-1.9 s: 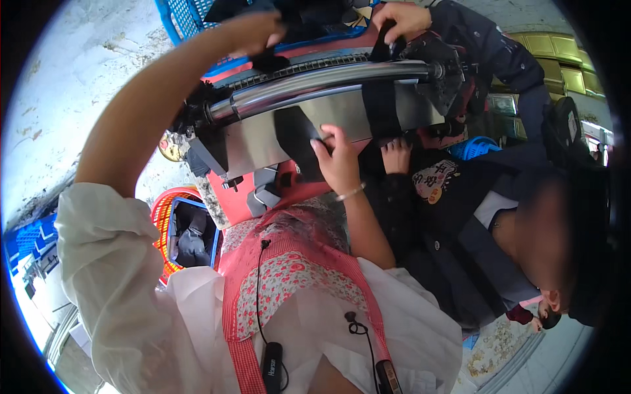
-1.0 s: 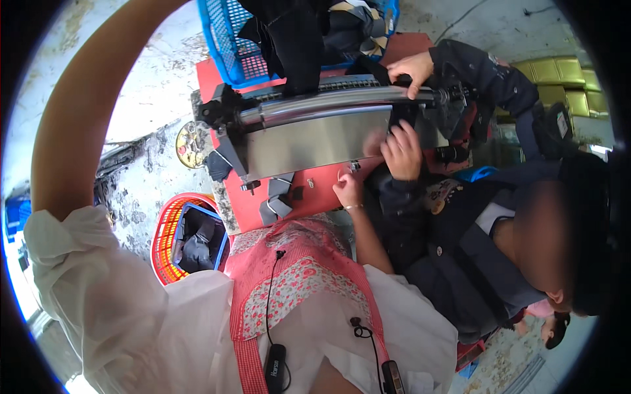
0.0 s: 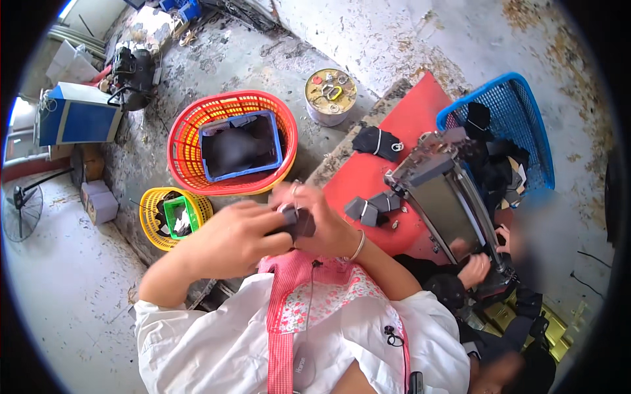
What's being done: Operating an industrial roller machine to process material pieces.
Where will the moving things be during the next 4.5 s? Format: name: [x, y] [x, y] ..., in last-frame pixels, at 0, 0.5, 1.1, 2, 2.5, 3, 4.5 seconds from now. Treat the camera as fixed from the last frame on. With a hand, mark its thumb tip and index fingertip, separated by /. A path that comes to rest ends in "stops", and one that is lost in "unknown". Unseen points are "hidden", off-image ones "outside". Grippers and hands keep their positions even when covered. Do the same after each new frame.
bundle of long black material strips: [296, 223] [253, 202] [292, 183] [241, 145] stops
stack of grey material pieces: [362, 211] [362, 211] [362, 211] [362, 211] [362, 210] [367, 206] [383, 224]
pale rubber band: [295, 200] [231, 176] [263, 188] hidden hidden hidden hidden
pale rubber band: [364, 210] [364, 210] [364, 210] [364, 210] [365, 209] [358, 208] [378, 226]
left hand: [268, 254]/[277, 246] [233, 186]/[214, 157] [257, 191]/[259, 187] [232, 179]/[236, 182] [321, 195]/[313, 191] [348, 212]/[351, 193] [375, 229]/[372, 218]
right hand: [285, 248]/[289, 201] [238, 192]/[229, 155] [257, 176]/[268, 140] [271, 165]/[271, 155] [365, 217]/[367, 227] [360, 213]/[364, 215] [377, 240]/[382, 242]

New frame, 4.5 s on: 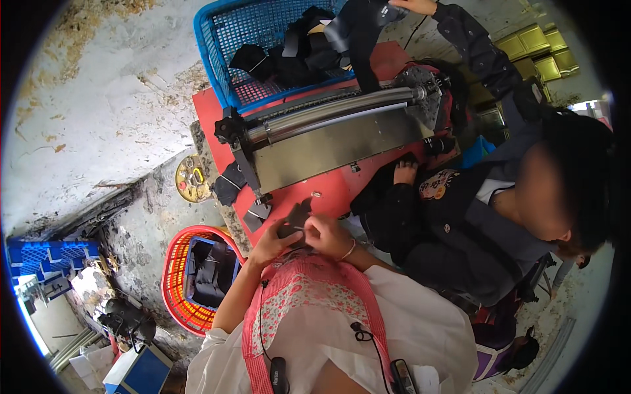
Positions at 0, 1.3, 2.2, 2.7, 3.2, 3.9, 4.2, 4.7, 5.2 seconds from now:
stack of grey material pieces: [295, 223] [283, 194] [285, 180] [285, 179] [257, 216] [256, 214] [276, 203] [276, 183] [284, 180]
pale rubber band: [295, 228] hidden hidden [303, 207] stops
left hand: [296, 231]/[292, 222] [282, 205]/[289, 196] [284, 182]/[290, 178] [280, 189]/[284, 186] [257, 231]/[257, 220] [253, 228]/[253, 216] [271, 216]/[277, 204] [275, 194]/[278, 187] [284, 190]/[286, 187]
right hand: [310, 232]/[313, 229] [296, 188]/[288, 181] [311, 171]/[313, 171] [315, 165]/[316, 166] [278, 217]/[278, 219] [256, 205]/[254, 211] [296, 206]/[289, 206] [302, 156]/[303, 157] [300, 182]/[303, 180]

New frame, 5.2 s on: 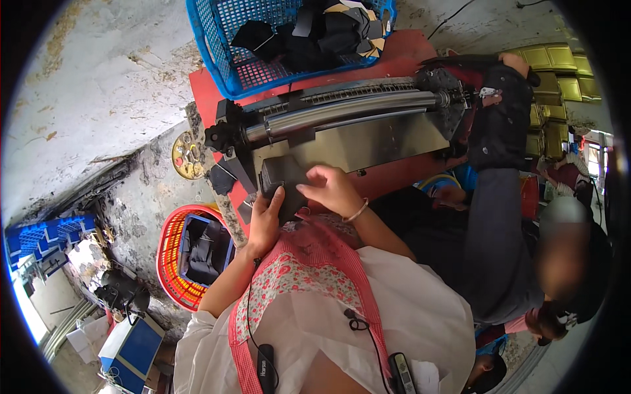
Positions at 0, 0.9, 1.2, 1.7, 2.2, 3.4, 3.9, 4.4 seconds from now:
stack of grey material pieces: [283, 184] [286, 182] [289, 181] [287, 180] [289, 178] [288, 174] [291, 174] [293, 170]
right hand: [301, 185]/[304, 181] [319, 162]/[319, 164] [320, 167]/[320, 168] [322, 158]/[320, 162] [313, 176]/[314, 177] [326, 158]/[326, 159] [319, 161]/[321, 164] [312, 178]/[313, 177]

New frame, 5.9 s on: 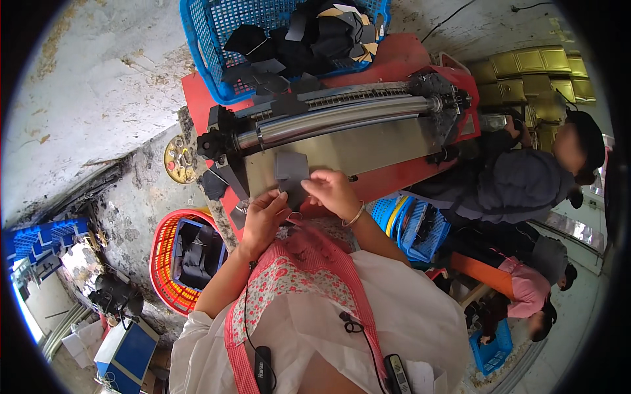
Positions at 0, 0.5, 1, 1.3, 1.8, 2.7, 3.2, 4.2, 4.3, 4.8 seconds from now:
stack of grey material pieces: [292, 175] [289, 176] [266, 79] [266, 79] [265, 75] [267, 85] [279, 79] [267, 54] [267, 55] [292, 90]
left hand: [282, 194]/[284, 197] [279, 196]/[279, 198] [278, 225]/[274, 225] [220, 214]/[223, 218] [230, 93]/[228, 94] [252, 98]/[245, 79] [252, 90]/[245, 78] [261, 49]/[264, 52] [264, 54]/[266, 54] [271, 95]/[267, 95]
right hand: [303, 185]/[308, 189] [317, 161]/[314, 167] [309, 169]/[308, 167] [313, 178]/[313, 175] [283, 104]/[305, 88] [276, 97]/[282, 82] [280, 79]/[287, 72] [285, 64]/[288, 62] [283, 62]/[285, 60] [314, 103]/[321, 90]

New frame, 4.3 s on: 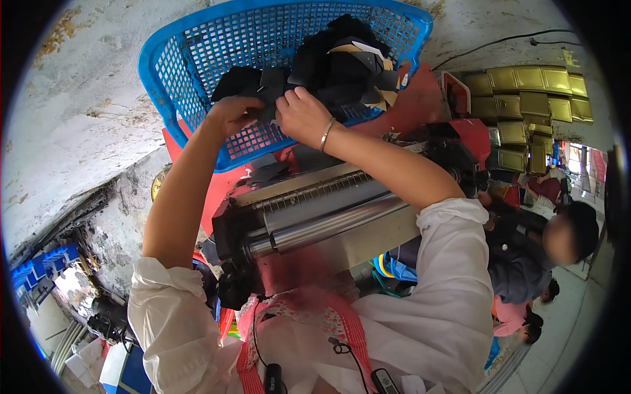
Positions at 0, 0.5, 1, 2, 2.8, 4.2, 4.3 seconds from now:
stack of grey material pieces: [266, 108] [295, 146] [307, 119] [287, 131] [275, 91] [336, 277] [316, 294]
left hand: [261, 102]/[264, 100] [271, 154]/[266, 150] [275, 183]/[262, 173] [264, 170]/[260, 146] [261, 167]/[262, 160] [335, 303]/[335, 262] [322, 292]/[318, 268]
right hand: [287, 118]/[289, 113] [318, 154]/[324, 135] [313, 128]/[312, 118] [291, 130]/[287, 119] [289, 90]/[294, 76] [344, 278]/[361, 230] [333, 299]/[353, 256]

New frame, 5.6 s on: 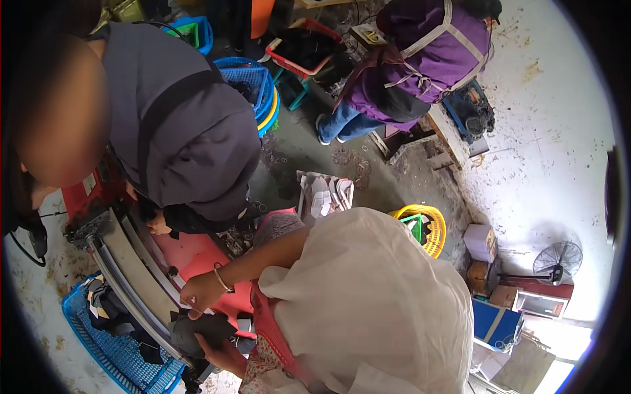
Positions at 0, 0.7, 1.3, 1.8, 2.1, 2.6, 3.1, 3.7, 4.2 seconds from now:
stack of grey material pieces: [200, 333] [220, 355] [223, 367] [215, 383] [212, 385] [176, 382] [253, 371] [308, 322] [335, 286]
pale rubber band: [194, 301] [194, 351] [219, 389] outside outside outside [263, 386] [319, 329] hidden
left hand: [199, 338]/[196, 326] [201, 381]/[199, 362] [232, 392]/[237, 387] outside/[239, 386] outside/[234, 389] [245, 384]/[243, 380] [275, 369]/[263, 359] [309, 313]/[317, 319] [340, 278]/[343, 286]
right hand: [200, 326]/[191, 309] [214, 356]/[188, 351] [215, 366]/[199, 378] [207, 383]/[186, 391] [204, 386]/[189, 390] [167, 386]/[153, 382] [249, 378]/[240, 377] [281, 325]/[279, 326] [281, 318]/[278, 319]

